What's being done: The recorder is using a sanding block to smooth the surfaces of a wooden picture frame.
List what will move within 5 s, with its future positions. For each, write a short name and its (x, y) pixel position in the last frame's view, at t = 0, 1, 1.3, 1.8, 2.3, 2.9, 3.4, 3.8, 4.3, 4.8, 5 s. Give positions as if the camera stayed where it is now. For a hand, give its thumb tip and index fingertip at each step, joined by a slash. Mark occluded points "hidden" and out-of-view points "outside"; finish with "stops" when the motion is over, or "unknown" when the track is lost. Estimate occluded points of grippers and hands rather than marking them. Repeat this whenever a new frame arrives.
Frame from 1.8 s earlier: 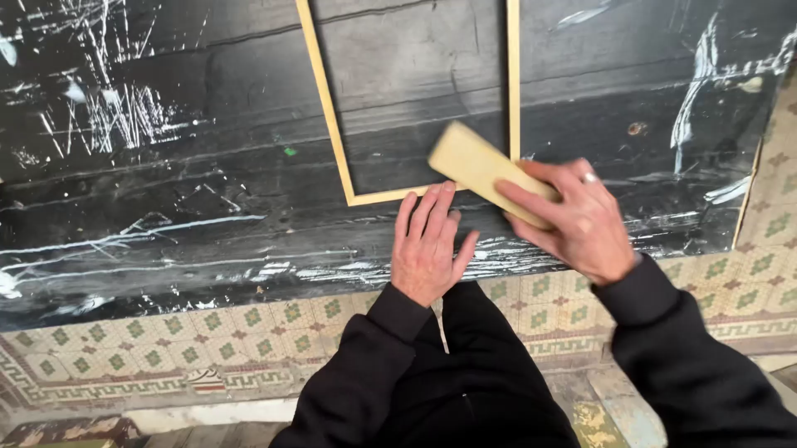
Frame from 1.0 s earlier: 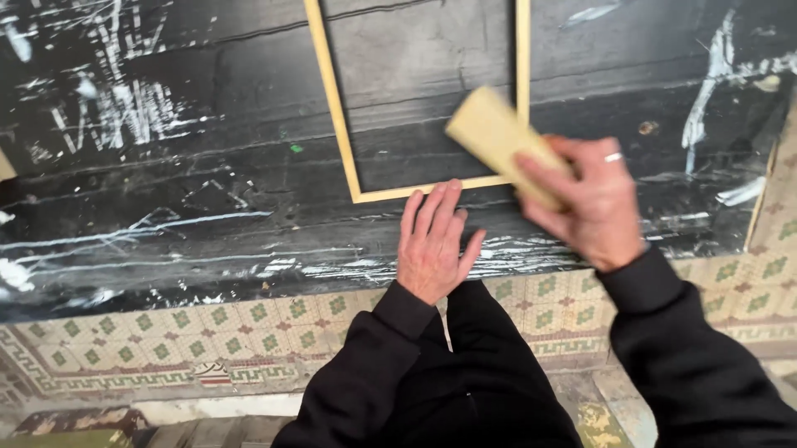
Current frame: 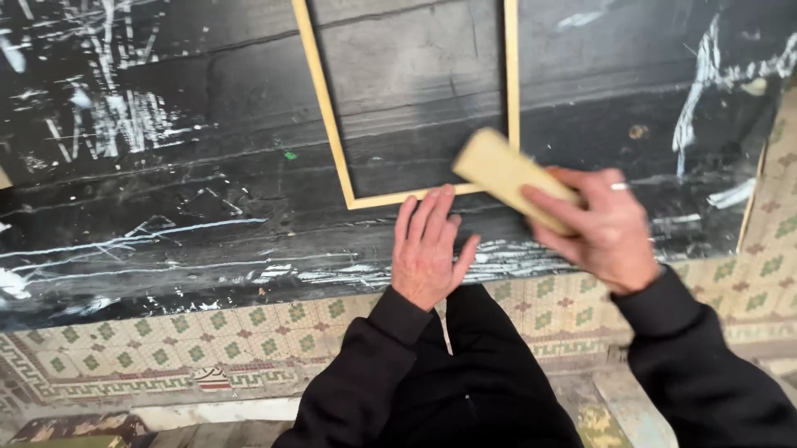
pale yellow sanding block: (517, 182) (628, 224) (617, 219) (561, 195) (510, 129) (495, 142) (523, 125) (494, 152) (517, 131) (514, 156) (488, 156)
left hand: (474, 237)/(454, 218) (475, 241)/(467, 199) (500, 227)/(498, 180) (498, 222)/(495, 188) (488, 228)/(487, 183) (486, 229)/(482, 185) (496, 233)/(483, 185) (496, 234)/(482, 184) (495, 235)/(481, 186) (497, 239)/(475, 194) (500, 238)/(474, 200)
right hand: (538, 222)/(527, 190) (614, 260)/(642, 231) (607, 261)/(632, 225) (558, 238)/(577, 197) (520, 187)/(517, 149) (515, 191)/(514, 154) (528, 185)/(525, 144) (521, 195)/(518, 154) (520, 189)/(519, 147) (533, 199)/(528, 160) (515, 197)/(510, 156)

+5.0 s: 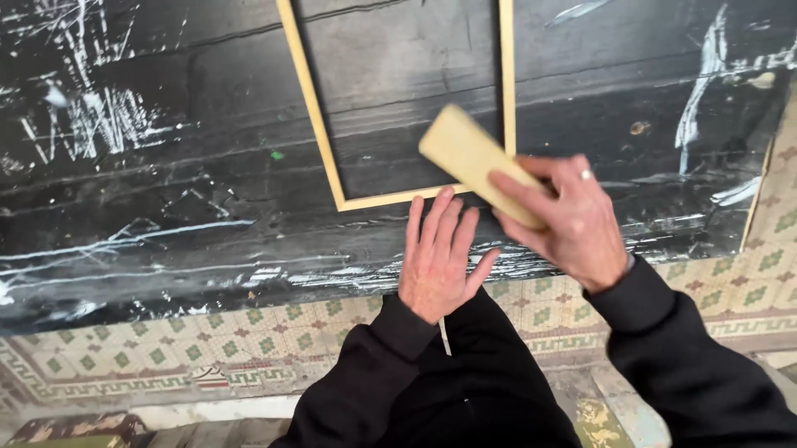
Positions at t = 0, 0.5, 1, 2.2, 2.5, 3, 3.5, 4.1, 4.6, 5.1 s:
pale yellow sanding block: (486, 167) (509, 140) (508, 173) (494, 180) (481, 183) (491, 159) (521, 167) (522, 163) (487, 173) (514, 140)
right hand: (514, 210)/(509, 167) (516, 199)/(513, 158) (531, 218)/(523, 178) (528, 224)/(517, 184) (511, 225)/(503, 187) (511, 216)/(508, 176) (527, 213)/(523, 177) (529, 208)/(524, 170) (508, 220)/(510, 179) (507, 205)/(521, 160)

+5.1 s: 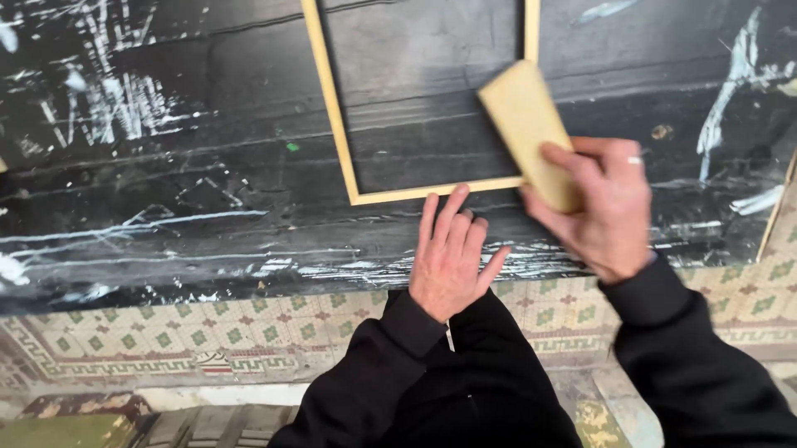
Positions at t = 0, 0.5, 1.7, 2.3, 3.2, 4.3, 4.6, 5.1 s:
pale yellow sanding block: (533, 134) (530, 175) (629, 220) (575, 121) (565, 161) (613, 149) (629, 74) (615, 162)
left hand: (507, 250)/(482, 222) (501, 247)/(478, 220) (521, 226)/(524, 177) (506, 222)/(525, 195) (491, 231)/(520, 205) outside outside outside
right hand: (524, 202)/(541, 156) (542, 221)/(546, 179) (610, 257)/(662, 203) (557, 171)/(574, 100) (536, 189)/(551, 134) (582, 159)/(605, 99) (595, 117)/(622, 45) (580, 178)/(605, 122)

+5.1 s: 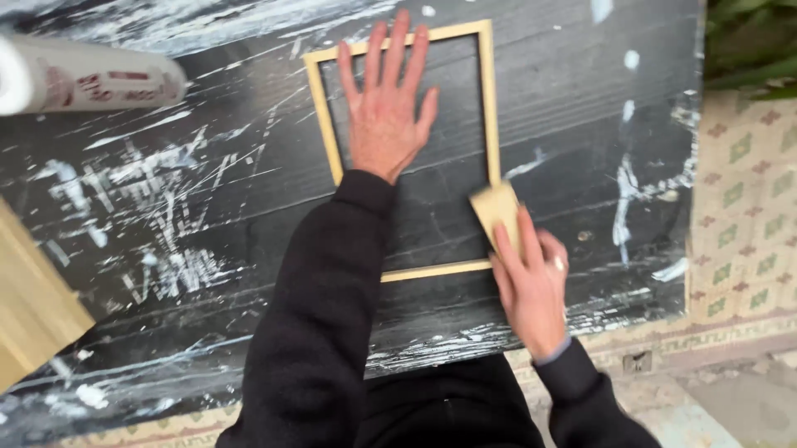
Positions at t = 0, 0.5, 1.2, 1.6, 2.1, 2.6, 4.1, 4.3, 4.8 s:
pale yellow sanding block: (513, 249) (518, 254) (520, 105) (514, 124) (515, 112) (518, 140) (520, 180) (523, 230) (522, 112)
right hand: (496, 261)/(498, 226) (498, 261)/(501, 226) (496, 137)/(501, 88) (491, 140)/(494, 94) (492, 131)/(493, 81) (496, 167)/(495, 120) (502, 196)/(500, 152) (503, 240)/(502, 205) (495, 132)/(502, 80)

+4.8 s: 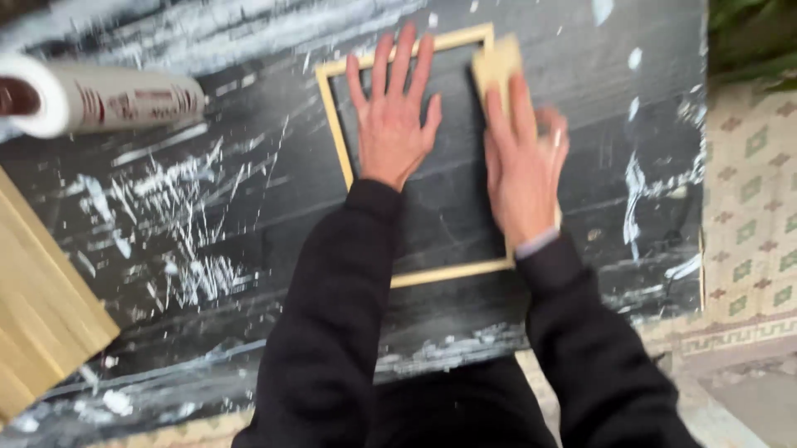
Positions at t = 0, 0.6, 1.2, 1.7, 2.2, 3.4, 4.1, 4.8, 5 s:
pale yellow sanding block: (514, 119) (527, 246) (513, 174) (509, 143) (505, 168) (504, 159) (619, 235) (553, 177) (553, 254)
thin wooden picture frame: (426, 159) (426, 159) (426, 159) (426, 159) (426, 159) (426, 159) (417, 168) (410, 183) (410, 183)
left hand: (440, 104)/(427, 44) (433, 102)/(421, 44) (432, 106)/(421, 46) (434, 106)/(423, 48) (434, 98)/(422, 36) (427, 102)/(417, 41) (372, 88)/(375, 61) (483, 151)/(477, 90) (481, 150)/(474, 88)
right hand: (490, 140)/(493, 89) (504, 246)/(503, 213) (498, 191)/(492, 152) (488, 162)/(490, 117) (483, 185)/(489, 136) (482, 181)/(485, 133) (597, 246)/(624, 208) (528, 192)/(534, 147) (531, 258)/(532, 221)

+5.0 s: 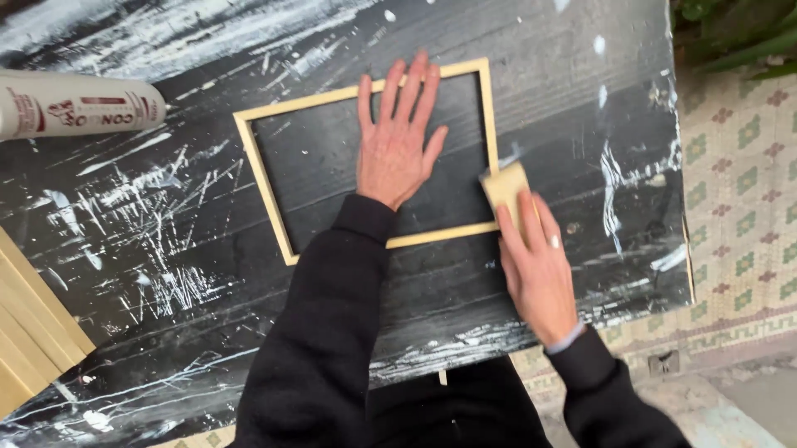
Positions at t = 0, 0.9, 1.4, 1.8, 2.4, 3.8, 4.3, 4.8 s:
pale yellow sanding block: (524, 231) (510, 150) (514, 216) (514, 224) (513, 224) (511, 207) (501, 178) (507, 209)
left hand: (448, 131)/(432, 66) (445, 139)/(433, 78) (441, 132)/(428, 68) (443, 138)/(430, 75) (442, 137)/(427, 72) (435, 136)/(423, 73) (430, 138)/(417, 76) (436, 137)/(424, 74)
right hand: (504, 238)/(500, 198) (490, 174)/(487, 125) (495, 219)/(492, 179) (490, 216)/(485, 173) (495, 227)/(492, 185) (483, 208)/(475, 163) (484, 207)/(477, 159) (480, 211)/(472, 168)

